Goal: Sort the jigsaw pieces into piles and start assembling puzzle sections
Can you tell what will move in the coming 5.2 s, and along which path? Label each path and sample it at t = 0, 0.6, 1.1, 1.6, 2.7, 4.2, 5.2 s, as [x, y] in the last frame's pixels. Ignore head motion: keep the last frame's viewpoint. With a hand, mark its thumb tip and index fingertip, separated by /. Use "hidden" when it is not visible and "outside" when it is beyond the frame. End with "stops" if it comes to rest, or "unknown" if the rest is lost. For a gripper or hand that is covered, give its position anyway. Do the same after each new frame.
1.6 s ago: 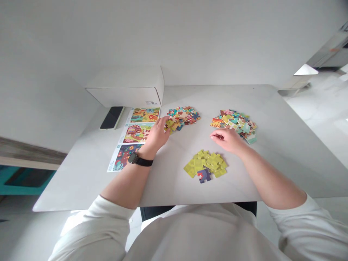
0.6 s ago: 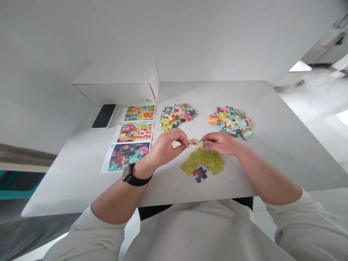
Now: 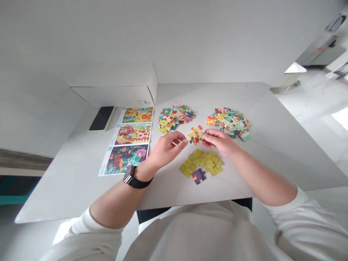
purple jigsaw piece with red spot: [199, 176] [199, 176] [199, 176] [199, 176] [199, 176] [199, 176] [192, 144]
yellow patterned jigsaw piece: [196, 135] [176, 130] [174, 127] [174, 127] [174, 127] hidden hidden
orange jigsaw piece: [187, 168] [187, 168] [187, 168] [187, 168] [193, 147] [237, 118] [235, 120]
left hand: [188, 141]/[185, 142] [176, 132]/[172, 134] [177, 132]/[173, 126] [185, 173]/[188, 161] [187, 151]/[190, 154] [189, 173]/[195, 168] [193, 144]/[186, 143]
right hand: [202, 136]/[204, 142] [201, 138]/[198, 140] [200, 144]/[198, 144] [200, 157]/[196, 154] [198, 146]/[195, 142] [240, 114]/[243, 118] [196, 147]/[198, 150]

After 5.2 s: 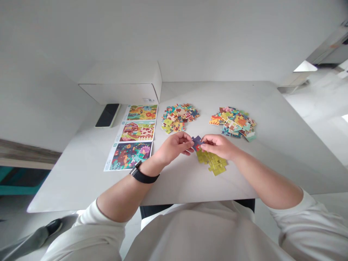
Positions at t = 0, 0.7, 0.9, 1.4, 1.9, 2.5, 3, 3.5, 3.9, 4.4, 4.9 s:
purple jigsaw piece with red spot: [197, 143] [195, 133] [183, 123] [186, 124] [186, 124] [186, 124] [186, 124] hidden hidden hidden hidden
yellow, blue and grey jigsaw piece: hidden hidden hidden [203, 154] [198, 150] [203, 132] [198, 142] [186, 125] [181, 120] hidden hidden
left hand: [198, 143]/[190, 142] [192, 137]/[187, 141] [182, 126]/[179, 130] [192, 144]/[193, 140] [193, 155]/[193, 149] [191, 142]/[194, 139] [197, 144]/[191, 147] [184, 129]/[179, 132] [179, 124]/[175, 123] [193, 152]/[196, 148] [200, 155]/[199, 148]
right hand: [200, 146]/[202, 149] [205, 135]/[205, 140] [207, 135]/[206, 137] [206, 161]/[201, 150] [199, 151]/[197, 146] [207, 136]/[208, 142] [204, 139]/[208, 145] [204, 139]/[204, 143] [205, 140]/[206, 143] [208, 160]/[205, 149] [208, 148]/[207, 147]

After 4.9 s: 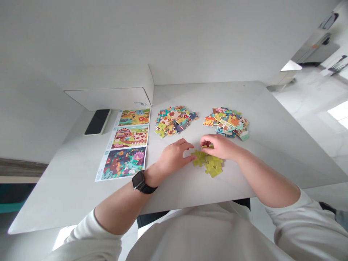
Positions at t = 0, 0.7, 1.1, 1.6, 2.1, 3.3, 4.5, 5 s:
green, red and yellow jigsaw piece: [207, 147] [200, 141] [191, 136] [193, 141] [221, 119] hidden hidden hidden
jigsaw piece with olive-green back: [198, 158] [190, 154] [190, 154] [190, 154] [191, 153] [193, 147] [170, 125] hidden
light blue jigsaw piece: hidden hidden hidden hidden hidden hidden [213, 161] [201, 148]
left hand: [195, 158]/[194, 150] [190, 141]/[190, 146] [186, 138]/[182, 142] [188, 138]/[185, 143] [190, 153]/[191, 145] [193, 148]/[187, 139] [173, 130]/[172, 127] [194, 148]/[194, 153]
right hand: [203, 150]/[202, 148] [207, 138]/[205, 140] [204, 141]/[199, 138] [200, 143]/[200, 137] [222, 123]/[224, 120] [197, 144]/[197, 145] [216, 166]/[209, 157] [205, 149]/[205, 150]

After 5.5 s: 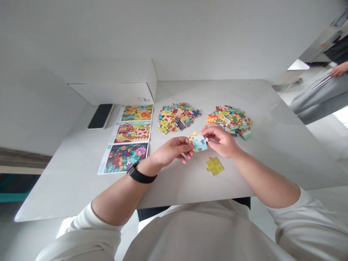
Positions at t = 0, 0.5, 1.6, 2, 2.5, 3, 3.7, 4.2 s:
light blue jigsaw piece: [198, 143] [167, 111] stops
green and blue striped edge jigsaw piece: [201, 140] [201, 140] [195, 134] [202, 131] [238, 116] hidden hidden hidden
light green jigsaw piece: [215, 166] [215, 166] [215, 166] [215, 166] [215, 166] [215, 166] [217, 163] [199, 147]
left hand: [196, 147]/[191, 149] [173, 124]/[170, 123] [193, 142]/[189, 146] [192, 139]/[190, 147] [194, 146]/[193, 148] [192, 144]/[192, 146] stops
right hand: [207, 141]/[202, 137] [204, 145]/[201, 138] [201, 139]/[203, 137] [208, 133]/[211, 132] [241, 119]/[242, 118] [216, 169]/[207, 161] [217, 163]/[211, 160] [204, 148]/[205, 150]

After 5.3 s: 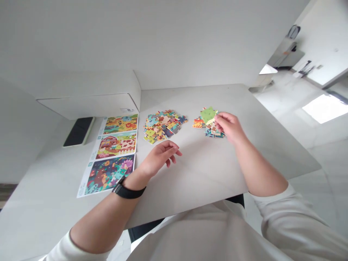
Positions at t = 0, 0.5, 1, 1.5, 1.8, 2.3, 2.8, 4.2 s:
light green jigsaw piece: [209, 115] [221, 117] [219, 116] stops
left hand: [180, 148]/[177, 150] [180, 148]/[177, 150] [180, 148]/[177, 151] [181, 155]/[183, 157] [178, 156]/[181, 154] [184, 167]/[187, 167] [162, 140]/[164, 138] [161, 140]/[161, 130]
right hand: [213, 116]/[214, 122] [225, 119]/[227, 123] [222, 118]/[222, 119] [195, 147]/[193, 148] [190, 160]/[185, 158] stops

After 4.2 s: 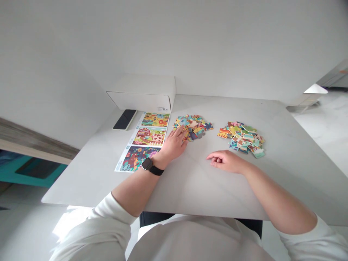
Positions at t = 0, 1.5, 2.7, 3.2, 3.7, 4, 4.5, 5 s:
green and blue striped edge jigsaw piece: hidden [250, 139] [207, 143] [206, 143] [204, 155] [210, 158] [207, 148] [204, 154]
left hand: [186, 140]/[187, 131] [199, 159]/[203, 157] [202, 149]/[198, 153] [202, 148]/[198, 154] [202, 147]/[201, 150] [206, 161]/[205, 156] [205, 151]/[199, 149] [197, 159]/[201, 152]
right hand: [210, 164]/[206, 161] [252, 136]/[252, 137] [211, 149]/[211, 148] [211, 150]/[210, 147] [210, 152]/[205, 151] [213, 148]/[208, 146] [213, 146]/[212, 152] [207, 150]/[209, 156]

